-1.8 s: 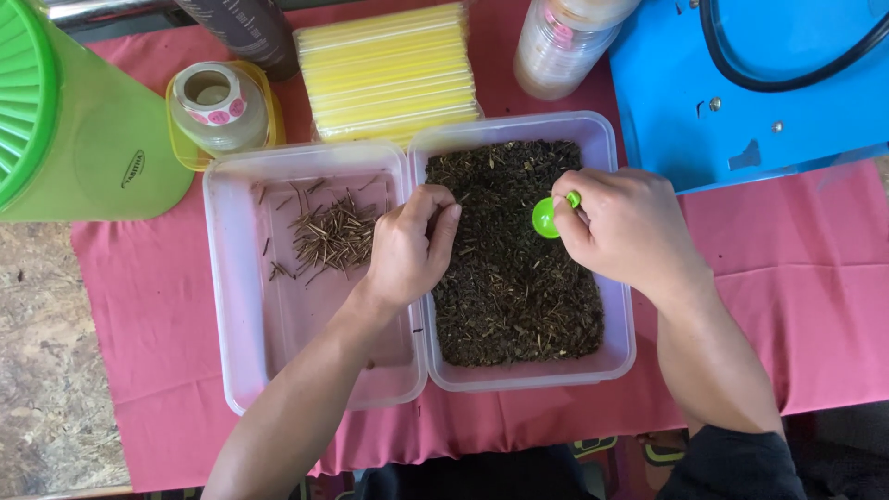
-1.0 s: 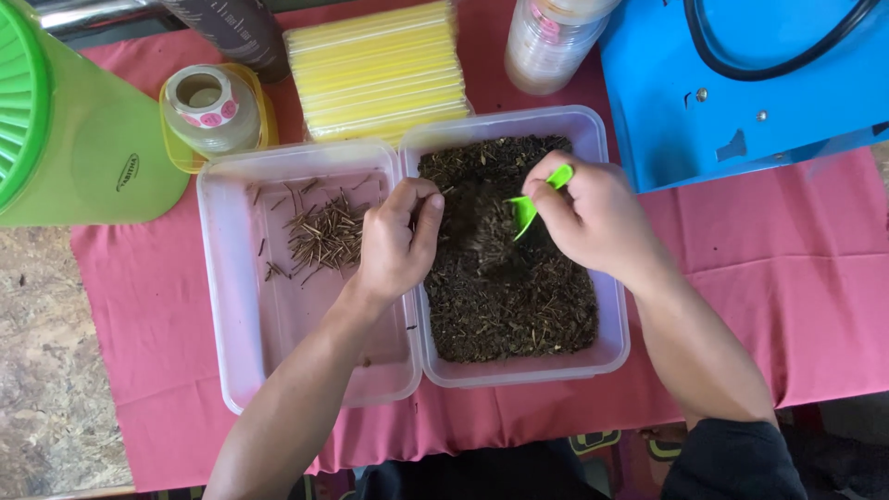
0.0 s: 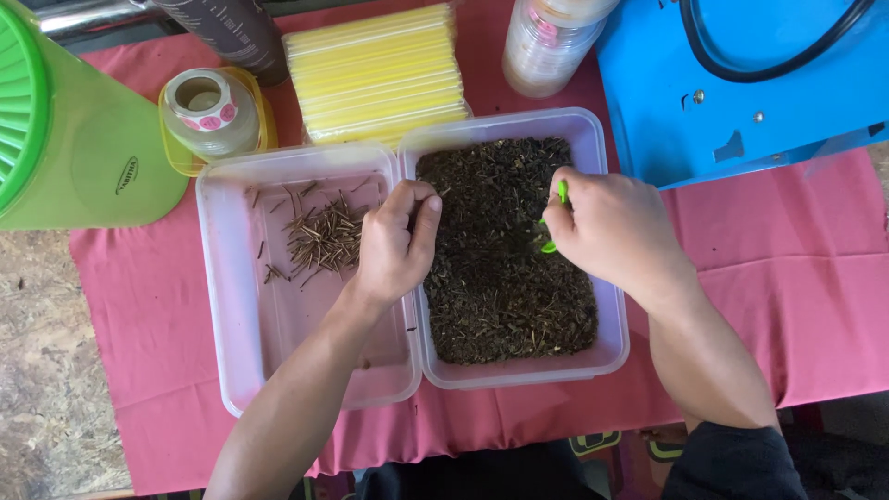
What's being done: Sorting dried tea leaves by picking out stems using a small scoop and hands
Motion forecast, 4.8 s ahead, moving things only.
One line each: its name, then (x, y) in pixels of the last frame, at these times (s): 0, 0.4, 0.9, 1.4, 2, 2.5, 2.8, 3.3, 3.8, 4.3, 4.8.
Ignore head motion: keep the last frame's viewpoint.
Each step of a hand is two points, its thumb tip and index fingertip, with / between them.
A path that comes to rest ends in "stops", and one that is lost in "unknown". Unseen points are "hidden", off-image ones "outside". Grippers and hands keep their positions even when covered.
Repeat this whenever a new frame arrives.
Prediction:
green plastic scoop: (556, 222) (515, 229) (547, 215) (543, 227) (516, 239) (540, 239) (520, 217) (542, 185) (522, 229) (523, 188) (523, 211)
left hand: (429, 196)/(438, 202) (422, 194)/(433, 203) (404, 185)/(423, 196) (432, 200)/(438, 206) stops
right hand: (559, 192)/(576, 214) (499, 211)/(516, 237) (559, 188)/(577, 213) (551, 200)/(563, 233) (509, 216)/(526, 241) (537, 209)/(556, 236) (525, 187)/(521, 209) (553, 173)/(548, 182) (523, 203)/(532, 230) (532, 180)/(522, 182) (539, 182)/(532, 201)

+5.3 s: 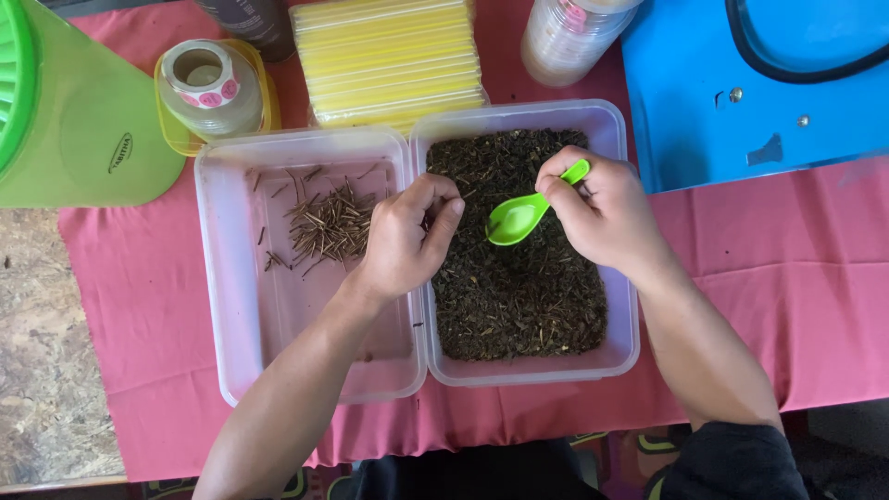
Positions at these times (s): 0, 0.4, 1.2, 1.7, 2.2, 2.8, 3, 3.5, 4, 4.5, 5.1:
green plastic scoop: (535, 206) (544, 195) (535, 201) (567, 198) (583, 223) (563, 238) (534, 217) (570, 179) (530, 226) (502, 229) (507, 229)
small brown tea stem: (493, 226) (490, 214) (483, 215) (480, 208) (472, 197) (475, 202) (472, 200) hidden hidden hidden hidden
left hand: (454, 198)/(456, 201) (464, 202)/(463, 218) (480, 215)/(467, 230) (474, 212)/(470, 222) (462, 204)/(464, 217) (464, 206)/(461, 220) (462, 203)/(460, 219) (462, 199)/(460, 216) (436, 182)/(444, 196) (441, 212)/(441, 224) (458, 217)/(465, 233)
right hand: (549, 180)/(540, 194) (563, 170)/(552, 182) (551, 178)/(542, 192) (584, 181)/(576, 200) (595, 185)/(603, 225) (569, 201)/(575, 226) (523, 194)/(527, 214) (589, 166)/(576, 177) (545, 202)/(538, 215) (518, 210)/(510, 218) (521, 208)/(512, 218)

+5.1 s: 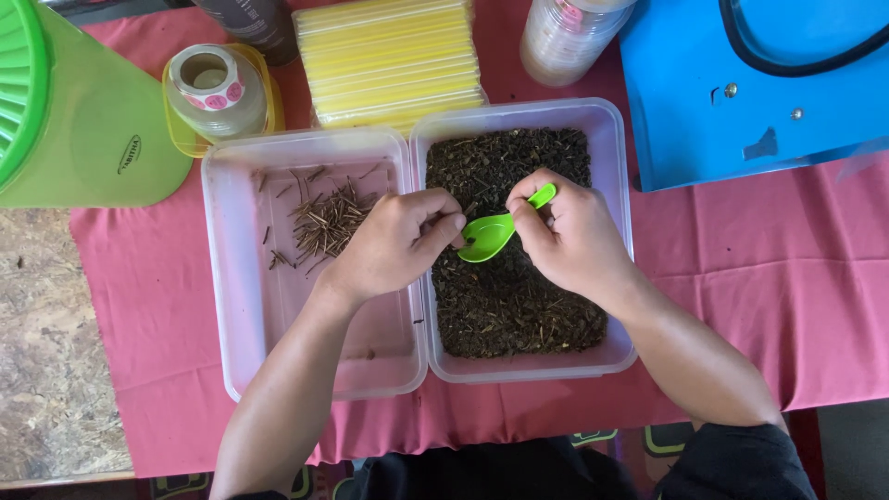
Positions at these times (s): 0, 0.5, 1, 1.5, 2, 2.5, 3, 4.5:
green plastic scoop: (506, 225) (519, 217) (517, 217) (522, 216) (513, 223) (522, 211) (524, 209) (515, 215)
left hand: (457, 213)/(464, 229) (458, 216)/(463, 236) (458, 240)/(456, 253) (465, 216)/(445, 247) (464, 236)/(455, 242) (462, 232)/(462, 242) (460, 233)/(461, 235) (370, 208)/(370, 211)
right hand: (519, 204)/(510, 214) (539, 193)/(528, 200) (535, 194)/(524, 201) (537, 190)/(527, 199) (528, 200)/(517, 210) (542, 188)/(531, 201) (539, 197)/(531, 205) (526, 210)/(523, 211)

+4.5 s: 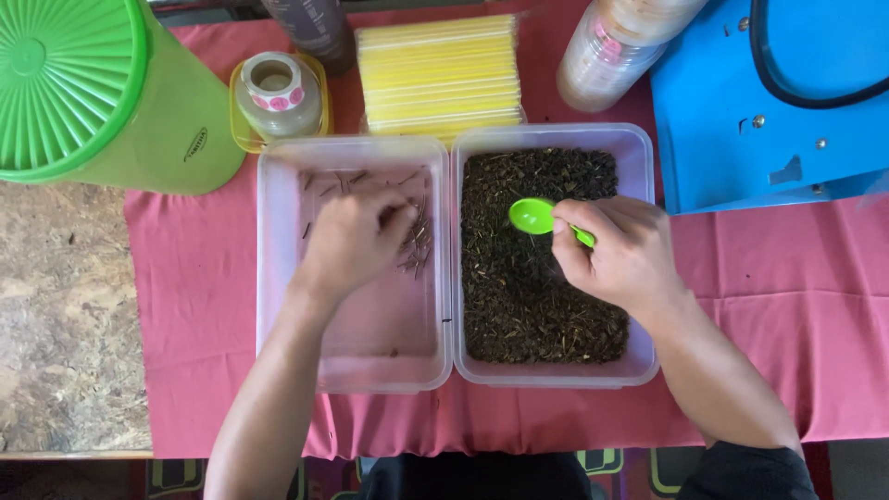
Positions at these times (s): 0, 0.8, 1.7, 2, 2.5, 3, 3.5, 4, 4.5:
green plastic scoop: (549, 221) (579, 219) (561, 225) (556, 228) (573, 218) (571, 212) (593, 207) (575, 218) (576, 207)
small brown tea stem: hidden hidden hidden hidden hidden hidden hidden (540, 238) (532, 217)
left hand: (408, 209)/(408, 212) (487, 213)/(478, 219) (484, 217)/(474, 224) (483, 214)/(474, 224) (483, 215)/(476, 225) (493, 214)/(476, 228) (487, 216)/(476, 228) (486, 213)/(474, 230) (492, 208)/(475, 230)
right hand: (560, 216)/(557, 218) (593, 198)/(593, 224) (574, 205)/(587, 226) (564, 201)/(573, 226) (588, 200)/(576, 207) (580, 194)/(571, 202) (610, 187)/(616, 215) (588, 189)/(586, 212) (590, 186)/(579, 197)

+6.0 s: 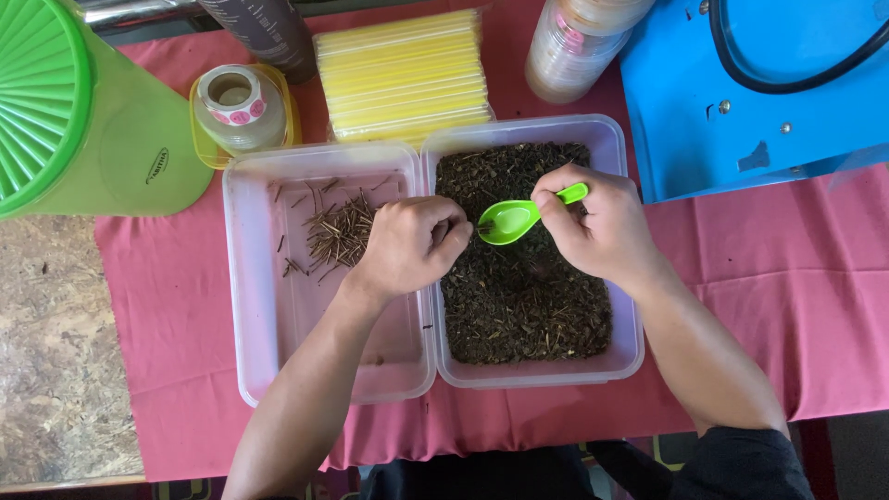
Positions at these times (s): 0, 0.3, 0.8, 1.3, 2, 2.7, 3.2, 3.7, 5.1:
green plastic scoop: (529, 212) (522, 217) (516, 224) (521, 215) (528, 188) (536, 204) (532, 212) (531, 211) (522, 218)
small brown tea stem: hidden hidden hidden hidden hidden (497, 218) (486, 223) (484, 221) (479, 229)
left hand: (466, 224)/(461, 235) (468, 229)/(466, 230) (471, 227)/(463, 227) (463, 226)/(463, 224) (451, 212)/(453, 219) (460, 218)/(460, 216) (471, 221)/(461, 228) (473, 215)/(452, 237) (470, 224)/(461, 236)
right hand: (543, 190)/(533, 202) (532, 193)/(521, 203) (525, 202)/(511, 211) (537, 202)/(523, 205) (535, 186)/(528, 188) (553, 181)/(546, 200) (550, 184)/(542, 201) (547, 185)/(542, 203) (530, 190)/(526, 204)

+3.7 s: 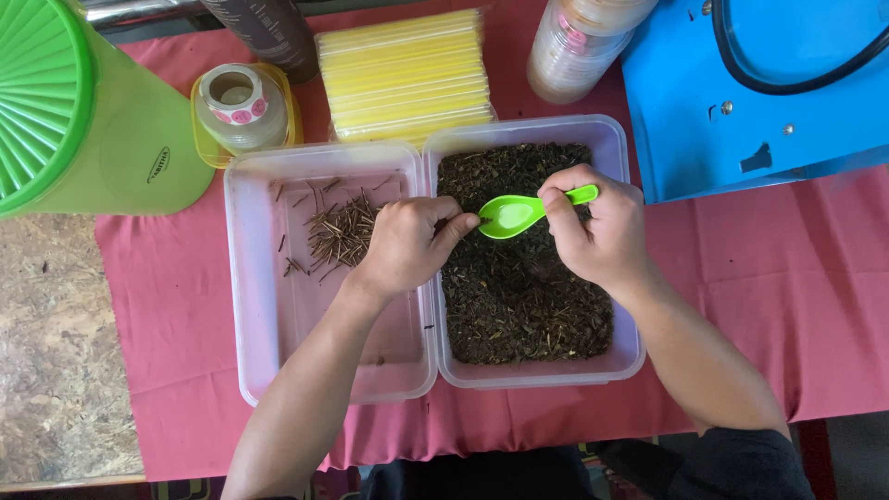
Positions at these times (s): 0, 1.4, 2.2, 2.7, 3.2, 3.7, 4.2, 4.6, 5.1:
green plastic scoop: (533, 210) (525, 217) (533, 224) (535, 209) (568, 209) (571, 207) (546, 211) (556, 232) (551, 198)
left hand: (475, 214)/(454, 236) (472, 223)/(463, 234) (393, 230)/(396, 229) (373, 240)/(371, 208) (488, 231)/(485, 230) (477, 208)/(475, 212) (459, 199)/(461, 210) stops
right hand: (550, 184)/(545, 202) (533, 189)/(529, 203) (547, 204)/(541, 216) (546, 206)/(540, 201) (578, 190)/(584, 209) (579, 182)/(585, 204) (545, 198)/(542, 208) (556, 207)/(573, 222) (557, 182)/(549, 187)

